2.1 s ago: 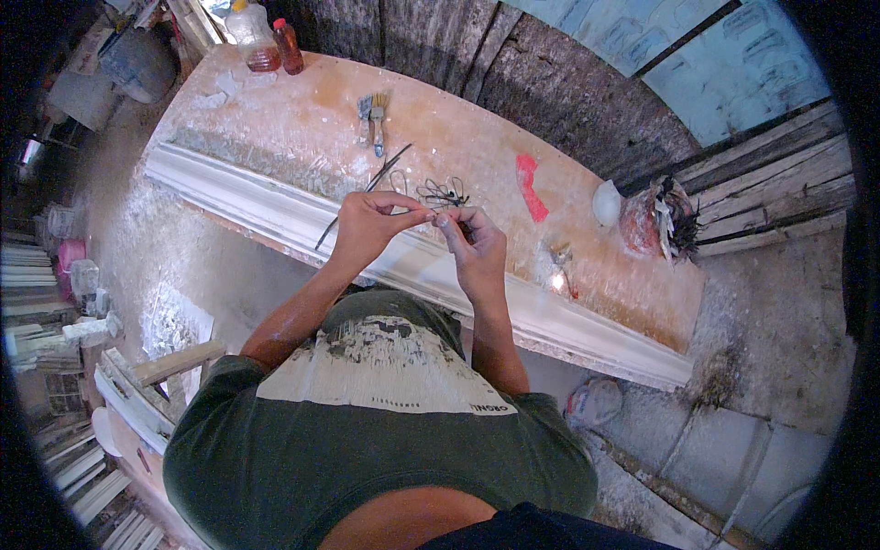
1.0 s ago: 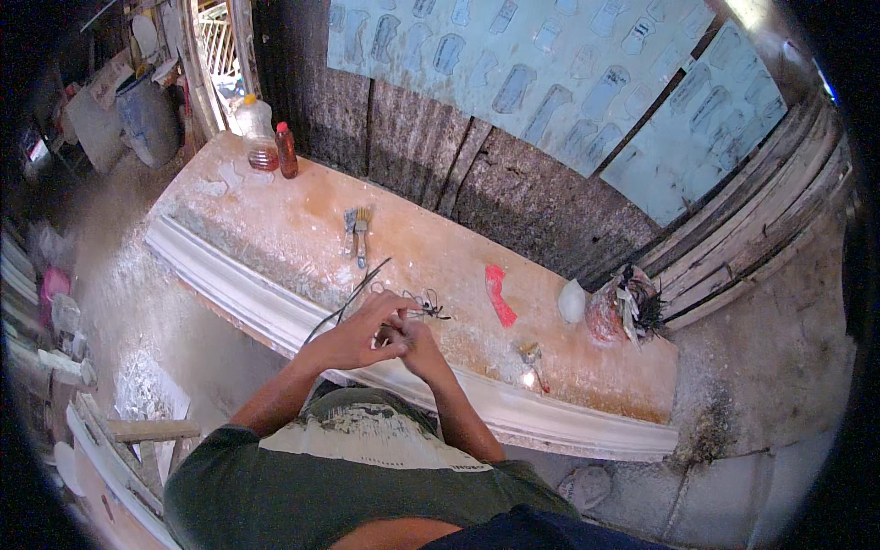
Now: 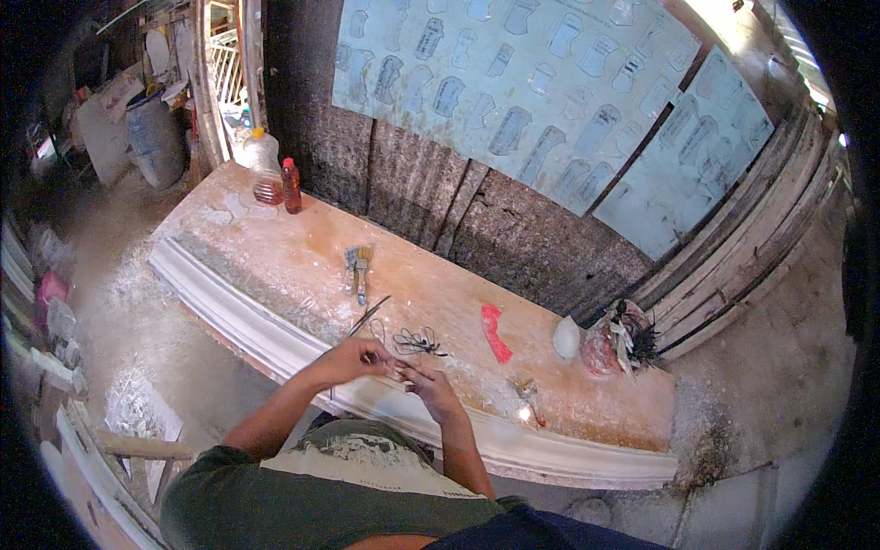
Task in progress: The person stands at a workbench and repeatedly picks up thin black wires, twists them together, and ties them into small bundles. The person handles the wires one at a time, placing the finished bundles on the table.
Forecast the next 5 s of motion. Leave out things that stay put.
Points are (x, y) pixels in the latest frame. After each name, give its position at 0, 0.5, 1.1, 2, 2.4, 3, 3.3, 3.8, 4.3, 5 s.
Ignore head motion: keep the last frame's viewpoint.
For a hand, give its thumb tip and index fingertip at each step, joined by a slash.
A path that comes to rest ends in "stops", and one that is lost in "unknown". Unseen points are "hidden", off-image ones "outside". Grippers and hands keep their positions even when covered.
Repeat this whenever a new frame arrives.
thin black wire: (389, 363) (408, 374) (400, 335) (393, 373) (390, 349) (389, 350) (417, 356) (393, 351) (395, 363) hidden
left hand: (388, 370)/(385, 368) (416, 404)/(416, 402) (393, 348)/(397, 351) (391, 392)/(394, 398) (375, 341)/(383, 345) (371, 334)/(376, 342) (404, 361)/(407, 377) (374, 338)/(383, 336) (387, 359)/(394, 369) (343, 339)/(334, 331)
right hand: (406, 374)/(397, 366) (400, 359)/(399, 353) (420, 352)/(410, 353) (389, 366)/(387, 358) (416, 361)/(406, 354) (413, 374)/(400, 369) (415, 345)/(426, 335) (416, 376)/(405, 367) (397, 353)/(396, 351) (430, 365)/(439, 359)

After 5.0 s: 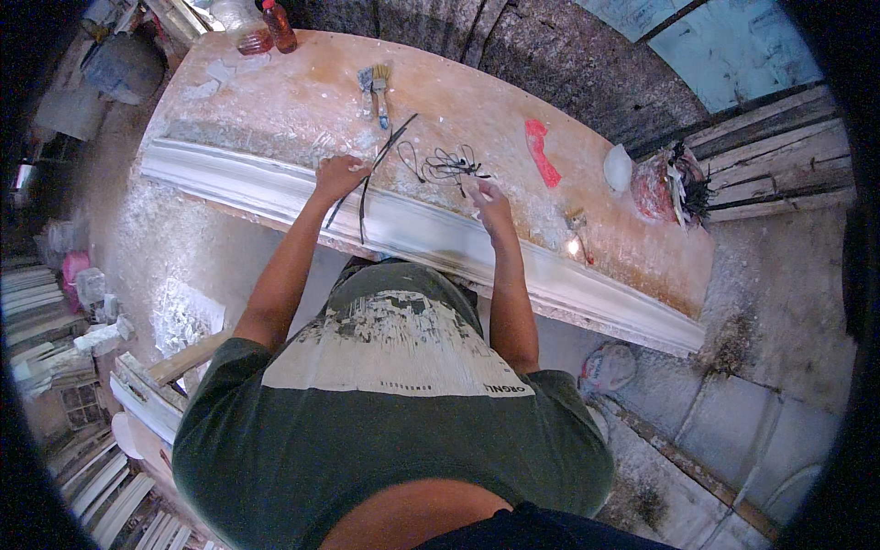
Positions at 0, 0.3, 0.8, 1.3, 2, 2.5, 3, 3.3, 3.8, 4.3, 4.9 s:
thin black wire: (369, 170) (374, 157) (372, 146) (384, 114) (331, 128) (348, 153) (351, 154) (351, 123) (333, 143) (340, 122) (351, 127)
left hand: (369, 171)/(357, 164) (372, 173)/(364, 174) (376, 166)/(371, 164) (386, 151)/(394, 157) (328, 87)/(343, 94) (394, 169)/(396, 183) (394, 184)/(398, 187) (394, 150)/(401, 150) (386, 175)/(387, 163) (398, 153)/(401, 144) (394, 160)/(399, 166)
right hand: (470, 190)/(480, 182) (479, 219)/(480, 217) (451, 212)/(454, 209) (377, 189)/(389, 177) (440, 215)/(438, 219) (387, 193)/(396, 185) (403, 185)/(411, 179) (425, 177)/(433, 177) (402, 174)/(408, 182) (408, 151)/(420, 148) (399, 160)/(413, 151)

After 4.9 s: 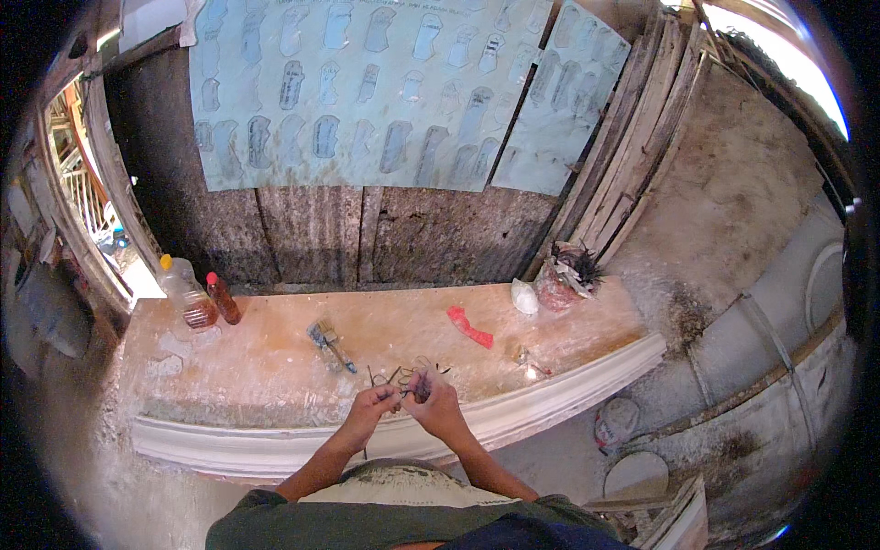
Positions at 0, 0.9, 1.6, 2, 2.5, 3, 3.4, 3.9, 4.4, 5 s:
thin black wire: (404, 392) (405, 398) (371, 428) (384, 416) (400, 408) (398, 405) (397, 395) (397, 382) (396, 408) (383, 401)
left hand: (398, 395)/(402, 398) (400, 400)/(399, 399) (373, 404)/(370, 404) (387, 422)/(387, 402) (390, 409)/(389, 411) (381, 402)/(382, 404) (381, 402)/(383, 400) (388, 397)/(394, 397) (380, 400)/(382, 393) (365, 388)/(370, 388)
right hand: (405, 394)/(410, 383) (411, 399)/(411, 401) (388, 436)/(390, 436) (389, 426)/(390, 423) (410, 416)/(402, 406) (418, 415)/(406, 411) (424, 399)/(408, 402) (404, 388)/(402, 380) (428, 417)/(414, 419) (412, 416)/(398, 416)

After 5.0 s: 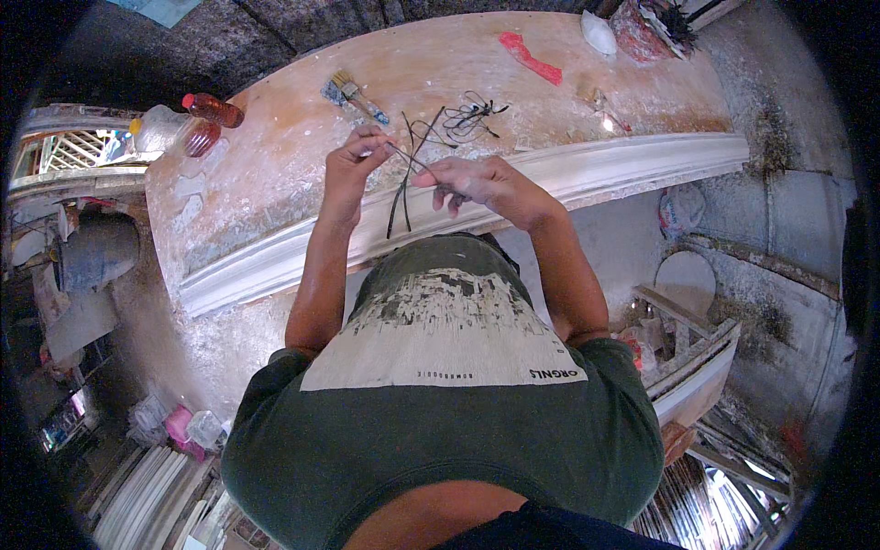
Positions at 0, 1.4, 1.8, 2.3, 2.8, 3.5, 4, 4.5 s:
thin black wire: (411, 165) (411, 165) (400, 159) (412, 160) (414, 158) (421, 189) (395, 222) (508, 244)
left hand: (389, 148)/(397, 146) (406, 169)/(399, 166) (402, 161)/(400, 160) (371, 124)/(378, 120) (372, 142)/(394, 152) (440, 176)/(439, 172) (410, 165)/(413, 167) (466, 199)/(448, 195)
right hand: (453, 183)/(435, 182) (471, 142)/(482, 131) (465, 177)/(471, 164) (447, 174)/(442, 175) (465, 172)/(464, 161) (451, 164)/(449, 150) (424, 176)/(432, 165) (449, 183)/(453, 180)

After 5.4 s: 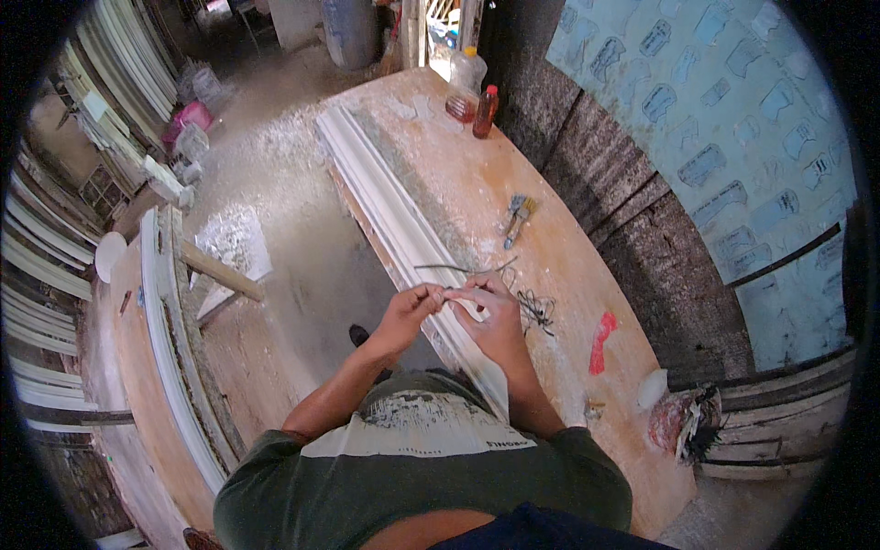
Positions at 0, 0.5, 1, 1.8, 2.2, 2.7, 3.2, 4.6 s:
thin black wire: (448, 290) (451, 303) (454, 299) (416, 301) (428, 295) (465, 308) (470, 287) (412, 332)
left hand: (442, 296)/(449, 302) (443, 308)/(445, 305) (442, 298)/(441, 291) (424, 263)/(424, 248) (424, 300)/(431, 279) (461, 336)/(459, 333) (461, 312)/(471, 310) (427, 327)/(435, 327)
right hand: (455, 307)/(454, 295) (454, 313)/(459, 307) (454, 302)/(458, 301) (435, 319)/(432, 321) (451, 301)/(447, 297) (459, 278)/(460, 274) (458, 276)/(454, 269) (477, 304)/(478, 294)

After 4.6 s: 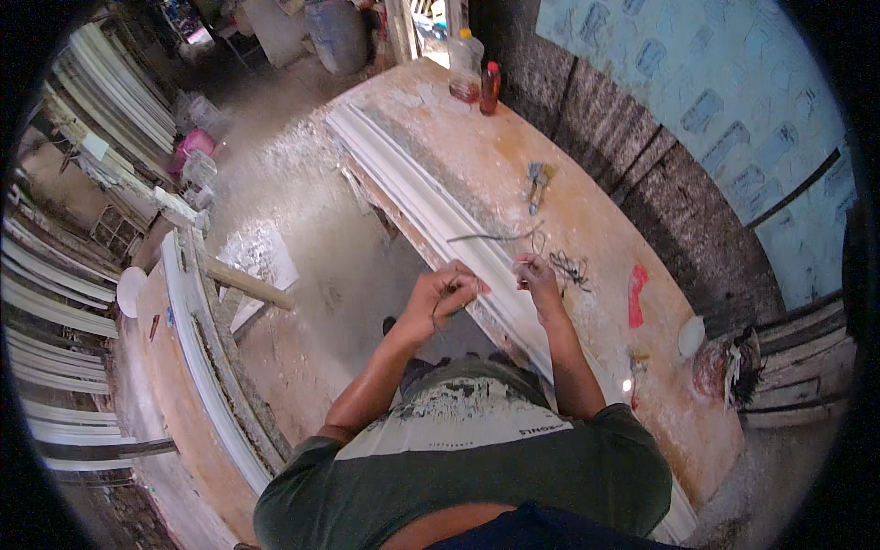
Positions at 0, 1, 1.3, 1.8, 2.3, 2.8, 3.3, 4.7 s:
thin black wire: (461, 291) (495, 270) (522, 279) (490, 285) (496, 282) (488, 292) hidden hidden
thin black wire: (498, 238) (498, 238) (498, 238) (498, 238) (498, 238) (498, 238) (498, 238) (472, 283)
left hand: (474, 284)/(482, 284) (489, 249)/(490, 248) (522, 306)/(525, 307) (482, 273)/(489, 276) (483, 270)/(486, 266) (466, 268)/(464, 281) (436, 233)/(431, 266) (431, 237)/(443, 241)
right hand: (515, 266)/(515, 256) (507, 299)/(498, 283) (516, 264)/(516, 254) (515, 296)/(507, 289) (526, 306)/(513, 302) (500, 302)/(494, 305) (478, 321)/(483, 324) (490, 298)/(488, 297)

